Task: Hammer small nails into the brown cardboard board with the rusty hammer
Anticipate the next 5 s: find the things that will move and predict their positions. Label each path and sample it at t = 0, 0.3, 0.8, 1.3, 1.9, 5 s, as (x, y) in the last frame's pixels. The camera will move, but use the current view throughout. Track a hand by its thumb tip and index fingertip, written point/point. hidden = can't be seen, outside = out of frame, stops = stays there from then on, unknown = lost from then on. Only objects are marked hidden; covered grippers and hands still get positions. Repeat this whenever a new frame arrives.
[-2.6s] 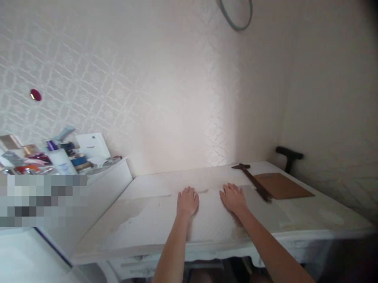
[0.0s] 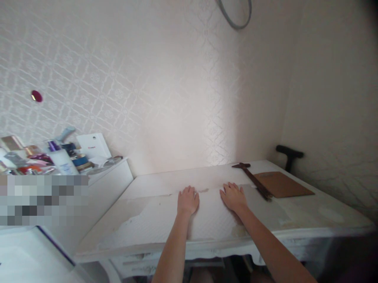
right hand: (222, 191)/(224, 187) (222, 191)/(224, 187) (222, 191)/(224, 187) (222, 191)/(224, 187) (222, 191)/(224, 187) (196, 263)/(179, 251)

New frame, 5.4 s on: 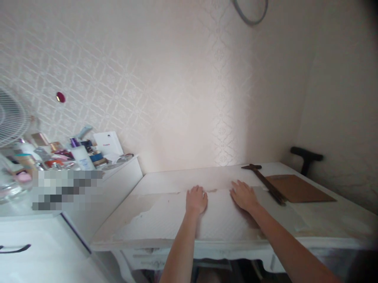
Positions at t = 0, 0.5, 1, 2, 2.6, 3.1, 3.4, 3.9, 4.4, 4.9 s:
right hand: (230, 188)/(230, 181) (233, 192)/(234, 187) stops

